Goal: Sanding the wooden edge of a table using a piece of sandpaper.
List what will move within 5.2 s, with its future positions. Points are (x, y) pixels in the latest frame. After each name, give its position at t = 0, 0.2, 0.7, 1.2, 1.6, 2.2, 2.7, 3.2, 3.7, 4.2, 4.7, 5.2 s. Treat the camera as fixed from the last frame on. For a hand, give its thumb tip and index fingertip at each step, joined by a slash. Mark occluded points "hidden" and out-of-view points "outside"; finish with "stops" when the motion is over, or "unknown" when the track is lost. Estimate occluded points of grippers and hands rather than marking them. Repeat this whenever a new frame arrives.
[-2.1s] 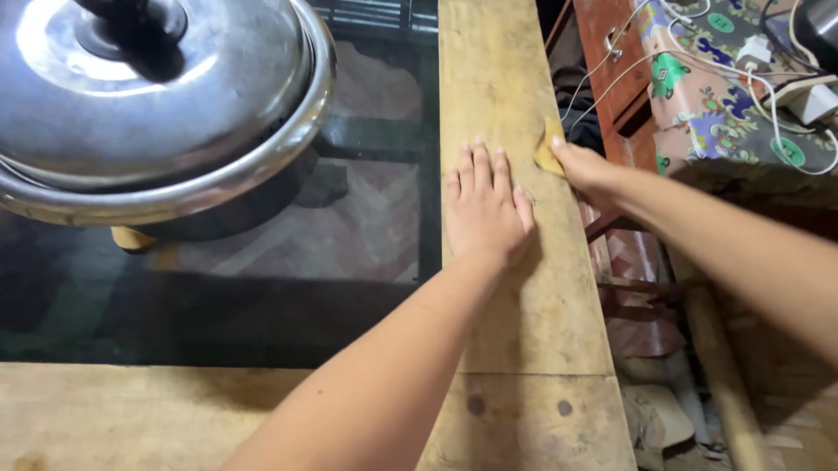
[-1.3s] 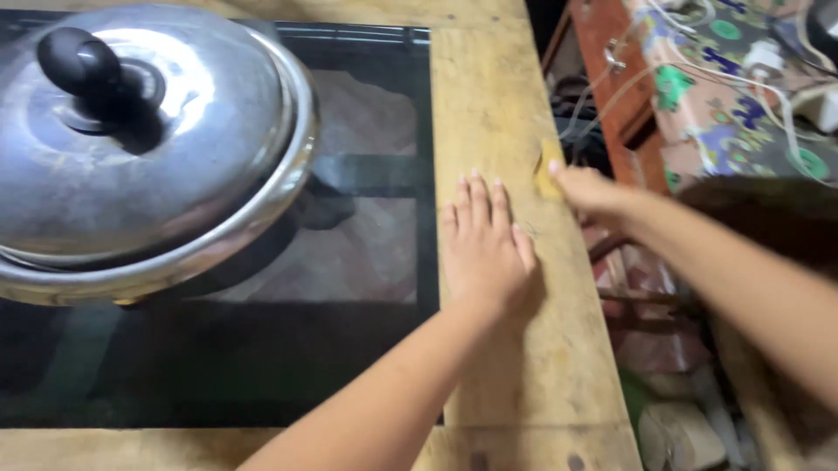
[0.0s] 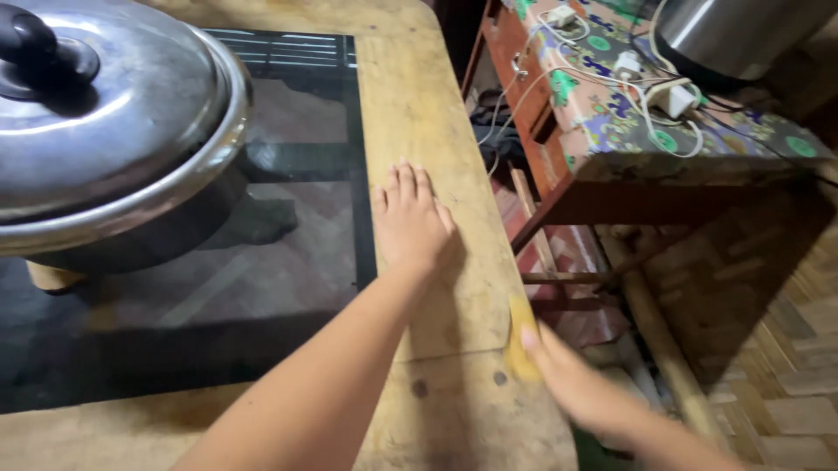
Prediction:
yellow piece of sandpaper: (521, 338) (488, 216) (460, 139) (533, 359) (505, 259) (547, 407) (494, 239) (483, 320) outside (302, 442) (371, 454) outside
left hand: (438, 204)/(416, 167) (441, 209)/(417, 170) (441, 214)/(415, 172) (450, 203)/(429, 164) (471, 218)/(431, 169) (483, 363)/(456, 299) (476, 369)/(461, 310) (193, 432)/(184, 370) outside outside outside outside
right hand: (524, 326)/(510, 316) (492, 210)/(484, 225) (460, 132)/(466, 150) (542, 356)/(549, 353) (510, 261)/(522, 269) (551, 400)/(556, 386) (498, 253)/(517, 227) (487, 341)/(501, 298) outside/(282, 448) (268, 451)/(320, 387) outside/(398, 414) outside

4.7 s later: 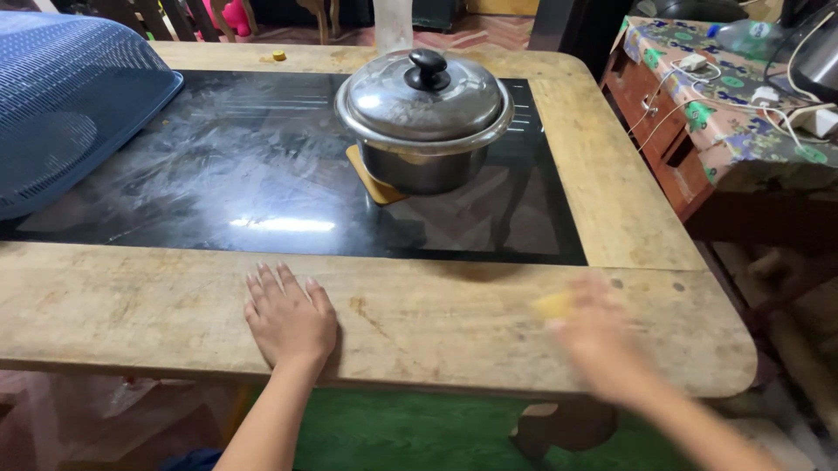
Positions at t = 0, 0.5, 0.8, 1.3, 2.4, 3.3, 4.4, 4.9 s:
yellow piece of sandpaper: (557, 306) (443, 325) (599, 298) (461, 338) (628, 269) (570, 282) (647, 247) (627, 282)
left hand: (313, 283)/(278, 264) (374, 294)/(336, 268) (371, 293)/(334, 267) (375, 292)/(337, 267) (541, 283)/(523, 245) (532, 282)/(520, 241) (528, 291)/(515, 248) (522, 283)/(501, 245)
right hand: (555, 323)/(575, 281) (439, 347)/(451, 289) (600, 317)/(606, 278) (470, 354)/(480, 293) (611, 278)/(650, 240) (586, 284)/(594, 240) (630, 259)/(651, 216) (609, 306)/(618, 288)

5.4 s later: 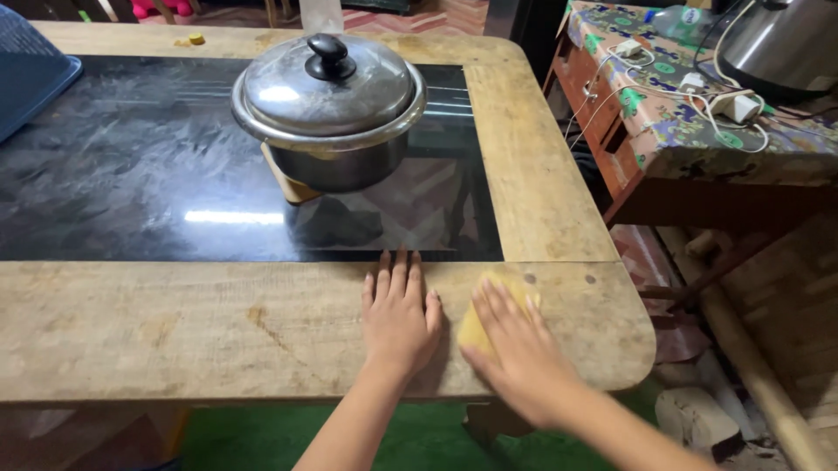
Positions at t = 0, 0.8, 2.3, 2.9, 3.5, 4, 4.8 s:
yellow piece of sandpaper: (482, 318) (461, 315) (443, 333) (576, 223) (443, 402) (284, 383) (233, 365)
left hand: (432, 294)/(411, 251) (421, 297)/(403, 257) (379, 304)/(338, 264) (387, 301)/(345, 263) (282, 438)/(293, 322) (269, 428)/(268, 324) (215, 421)/(219, 332)
right hand: (469, 341)/(486, 284) (463, 337)/(470, 284) (438, 365)/(437, 309) (554, 227)/(580, 199) (449, 425)/(428, 363) (275, 430)/(279, 333) (245, 406)/(219, 360)

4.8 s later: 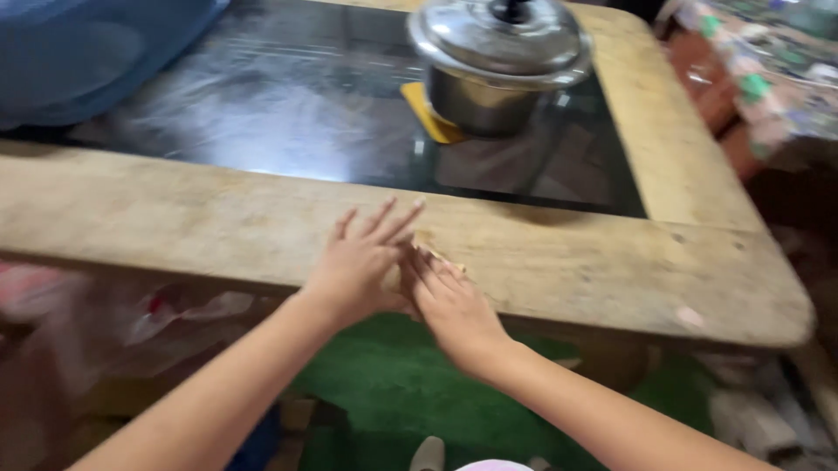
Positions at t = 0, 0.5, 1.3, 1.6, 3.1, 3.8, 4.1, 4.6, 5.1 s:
yellow piece of sandpaper: (427, 268) (571, 316) (487, 305) (716, 329) hidden (740, 201) (707, 174) (716, 177) (744, 203)
left hand: (413, 312)/(421, 237) (557, 353)/(560, 290) (459, 321)/(479, 278) (692, 341)/(697, 297) (706, 227)/(701, 195) (691, 218)/(682, 182) (687, 213)/(679, 176) (674, 178)/(658, 147) (677, 167)/(654, 135)
right hand: (428, 307)/(414, 262) (585, 350)/(564, 306) (519, 333)/(501, 284) (735, 356)/(713, 300) (744, 230)/(719, 232) (758, 194)/(713, 203) (719, 179)/(697, 177) (728, 179)/(705, 174) (756, 207)/(735, 194)

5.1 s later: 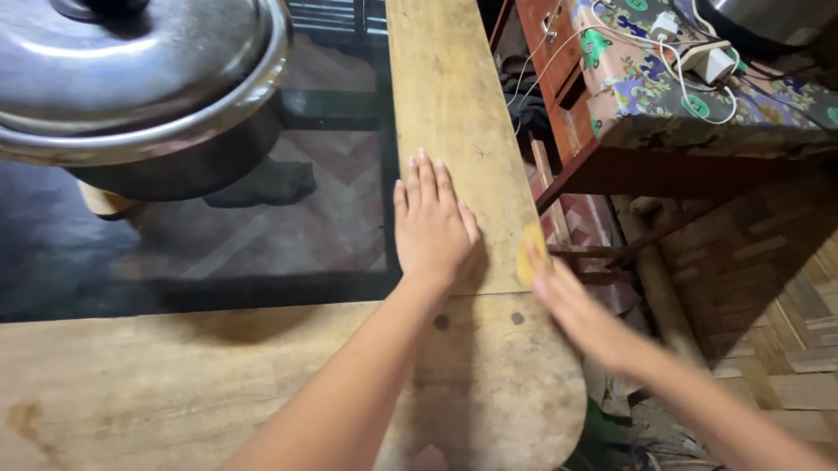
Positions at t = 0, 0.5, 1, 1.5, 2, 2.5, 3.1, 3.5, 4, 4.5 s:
yellow piece of sandpaper: (530, 255) (472, 97) (493, 155) (475, 84) (476, 66) (470, 113) (407, 95) outside outside outside
left hand: (461, 205)/(433, 160) (481, 156)/(452, 118) (456, 140)/(419, 116) (456, 136)/(420, 112) (460, 131)/(420, 105) (446, 105)/(409, 92) (429, 100)/(389, 94) (426, 99)/(386, 94) (425, 97)/(381, 87) (416, 82)/(368, 81)
right hand: (535, 270)/(528, 235) (479, 96)/(474, 113) (501, 165)/(477, 161) (479, 82)/(474, 99) (475, 68)/(468, 80) (495, 150)/(462, 133) (448, 115)/(416, 114) (394, 14)/(377, 7) (388, 7)/(366, 2) (366, 13)/outside

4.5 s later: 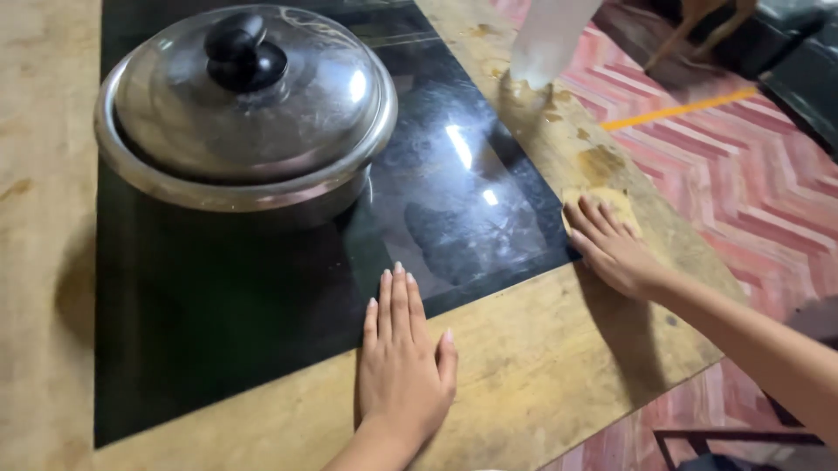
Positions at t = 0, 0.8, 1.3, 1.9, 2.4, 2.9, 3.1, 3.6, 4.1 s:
yellow piece of sandpaper: (601, 213) (703, 244) (633, 258) (655, 280) (615, 203) (601, 146) (591, 197) (575, 149) (656, 251)
left hand: (446, 333)/(407, 279) (604, 299)/(600, 249) (595, 243)/(574, 205) (588, 240)/(569, 208) (586, 240)/(576, 207) (575, 231)/(557, 193) (575, 225)/(549, 188) (571, 224)/(547, 191) (578, 219)/(553, 181)
right hand: (566, 243)/(561, 209) (663, 255)/(666, 235) (617, 282)/(598, 250) (633, 306)/(623, 272) (590, 226)/(586, 200) (581, 158)/(584, 140) (583, 220)/(571, 193) (561, 172)/(551, 149) (651, 274)/(625, 242)

